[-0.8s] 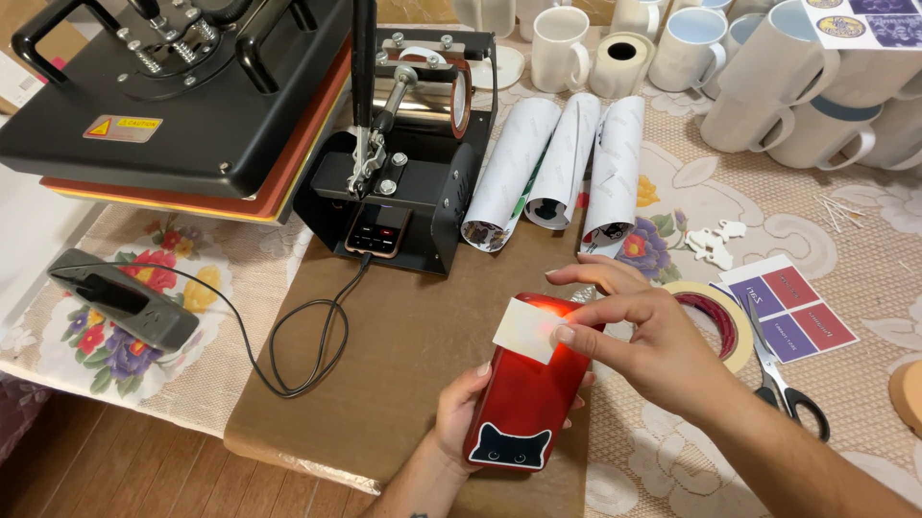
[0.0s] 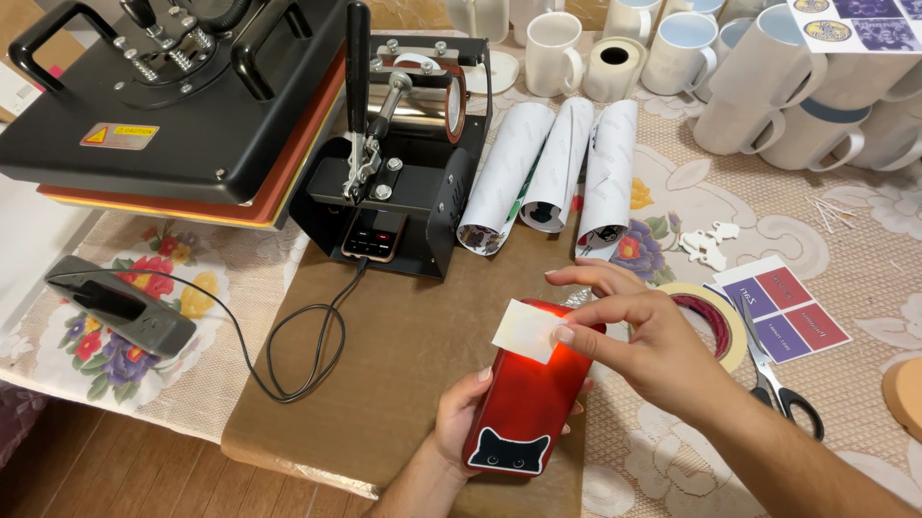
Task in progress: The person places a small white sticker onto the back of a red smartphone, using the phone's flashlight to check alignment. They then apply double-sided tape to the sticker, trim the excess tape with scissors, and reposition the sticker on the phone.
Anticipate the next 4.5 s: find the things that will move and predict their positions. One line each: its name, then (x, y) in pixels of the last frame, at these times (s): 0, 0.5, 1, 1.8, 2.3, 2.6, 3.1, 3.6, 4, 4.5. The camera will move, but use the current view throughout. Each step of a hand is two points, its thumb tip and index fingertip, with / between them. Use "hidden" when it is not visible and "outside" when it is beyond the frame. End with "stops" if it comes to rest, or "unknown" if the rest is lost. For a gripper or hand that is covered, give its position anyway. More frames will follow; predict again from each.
red smartphone with black cat decal: (530, 388) (525, 385) (530, 388) (521, 384) (518, 379) (444, 362) (392, 360) (379, 376) stops
white square sticker: (527, 331) (530, 336) (530, 333) (533, 338) (540, 338) (595, 326) (663, 344) (637, 372) stops
left hand: (493, 372)/(559, 356) (487, 365)/(564, 349) (496, 371)/(565, 354) (482, 367)/(560, 351) (481, 365)/(550, 347) (468, 397)/(414, 318) (441, 392)/(387, 328) (638, 362)/(627, 373) (633, 364)/(629, 362) (640, 375)/(638, 373)
right hand: (559, 332)/(552, 342) (557, 337)/(550, 344) (561, 334)/(554, 343) (561, 338)/(554, 346) (569, 338)/(567, 358) (631, 331)/(625, 341) (701, 353)/(685, 361) (658, 380)/(647, 373) (647, 378)/(643, 377) (642, 385)/(637, 379)

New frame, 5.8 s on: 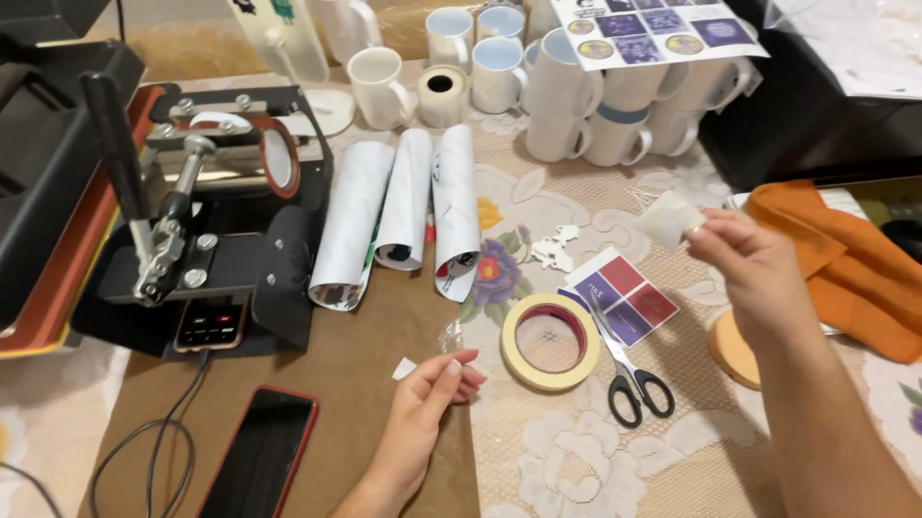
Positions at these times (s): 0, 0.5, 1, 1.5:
white square sticker: (668, 220) (576, 192) (552, 175) (547, 173)
left hand: (456, 366)/(476, 354) (449, 359)/(475, 357) (442, 354)/(470, 354) (443, 353)/(471, 354)
right hand: (689, 236)/(686, 237) (589, 190)/(590, 197) (565, 168)/(581, 180) (556, 168)/(576, 184)

